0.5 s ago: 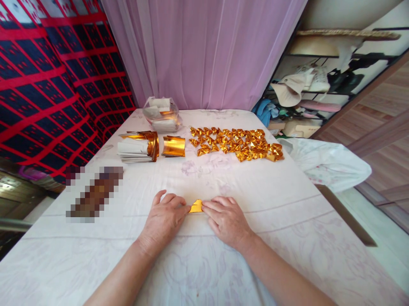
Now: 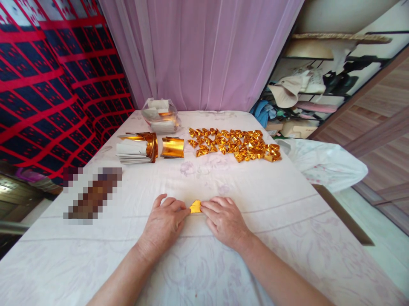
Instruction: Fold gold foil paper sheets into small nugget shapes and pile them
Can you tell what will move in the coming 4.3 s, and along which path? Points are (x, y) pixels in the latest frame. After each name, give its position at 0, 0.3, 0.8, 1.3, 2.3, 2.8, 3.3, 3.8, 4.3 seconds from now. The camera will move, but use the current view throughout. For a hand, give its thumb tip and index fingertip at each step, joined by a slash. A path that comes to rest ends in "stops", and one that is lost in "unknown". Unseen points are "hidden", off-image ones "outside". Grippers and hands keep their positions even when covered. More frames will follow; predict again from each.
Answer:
left hand: (182, 217)/(192, 214) (190, 213)/(191, 214) (190, 210)/(190, 209) (188, 208)/(193, 206) (189, 208)/(196, 203) (188, 206)/(196, 199) (192, 205)/(196, 209) (182, 207)/(195, 207) (194, 212)/(198, 213)
right hand: (208, 215)/(198, 211) (215, 214)/(204, 210) (201, 208)/(205, 211) (217, 206)/(214, 209) (215, 217)/(214, 221) (209, 206)/(205, 203) (216, 203)/(202, 199) (207, 209)/(203, 208) (203, 217)/(202, 219)

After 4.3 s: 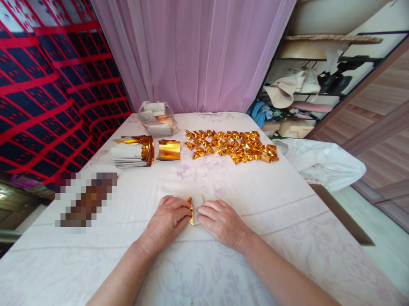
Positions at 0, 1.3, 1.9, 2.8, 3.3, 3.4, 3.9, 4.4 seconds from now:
right hand: (200, 221)/(199, 223) (200, 213)/(199, 214) (199, 212)/(200, 214) (199, 224)/(197, 219) (202, 214)/(201, 217) stops

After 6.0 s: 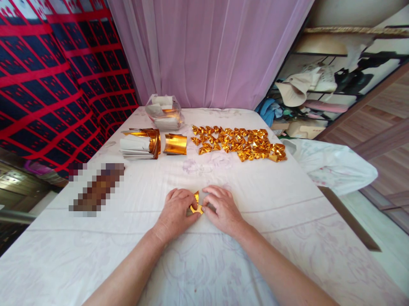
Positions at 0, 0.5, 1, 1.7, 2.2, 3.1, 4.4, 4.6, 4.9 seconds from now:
left hand: (197, 213)/(196, 211) (197, 213)/(196, 211) (196, 213)/(196, 211) (191, 213)/(197, 208) (191, 208)/(197, 212) (200, 212)/(196, 202) (199, 212)/(196, 206) stops
right hand: (206, 207)/(203, 207) (207, 207)/(204, 206) (205, 208)/(204, 206) (217, 200)/(204, 193) (213, 202)/(204, 200) (208, 206)/(203, 202) (206, 208)/(204, 209) (204, 206)/(204, 204) (207, 209)/(204, 206)

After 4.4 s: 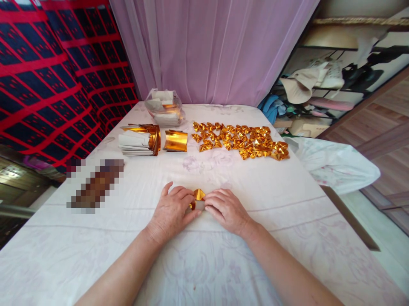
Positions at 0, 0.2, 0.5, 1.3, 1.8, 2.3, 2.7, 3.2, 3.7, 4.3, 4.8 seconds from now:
right hand: (205, 206)/(203, 207) (203, 204)/(203, 203) (207, 207)/(203, 204) (206, 202)/(207, 203) (207, 202)/(207, 203) (206, 201)/(207, 202) (207, 199)/(206, 202) (215, 188)/(209, 182) (252, 148)/(256, 143) (256, 140)/(254, 139) (262, 132)/(264, 132)

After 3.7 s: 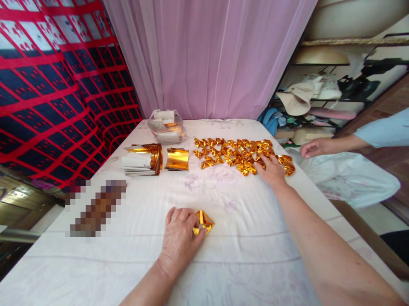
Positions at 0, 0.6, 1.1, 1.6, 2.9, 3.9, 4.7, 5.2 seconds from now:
left hand: (202, 227)/(197, 228) (200, 227)/(197, 229) (200, 227)/(196, 228) (199, 227)/(196, 228) (201, 224)/(198, 227) (199, 227)/(205, 221) (205, 231)/(208, 227) (205, 235)/(208, 227)
right hand: (256, 162)/(260, 156) (259, 154)/(257, 152) (265, 145)/(267, 145) (268, 141)/(269, 140) (207, 221)/(207, 222) (209, 224)/(208, 225) (212, 221)/(209, 222) (213, 223)/(209, 224)

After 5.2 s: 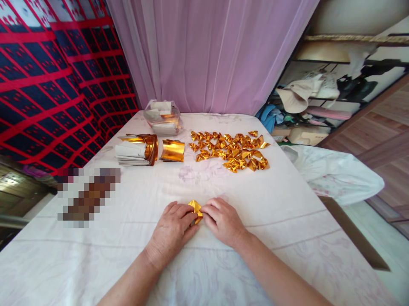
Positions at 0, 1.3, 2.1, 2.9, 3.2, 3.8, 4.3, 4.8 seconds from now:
left hand: (196, 224)/(199, 217) (193, 218)/(197, 218) (187, 214)/(189, 212) (187, 217)/(189, 216) (186, 218)/(191, 218) (190, 212)/(187, 214) (191, 213)/(190, 212) (189, 214)/(191, 211)

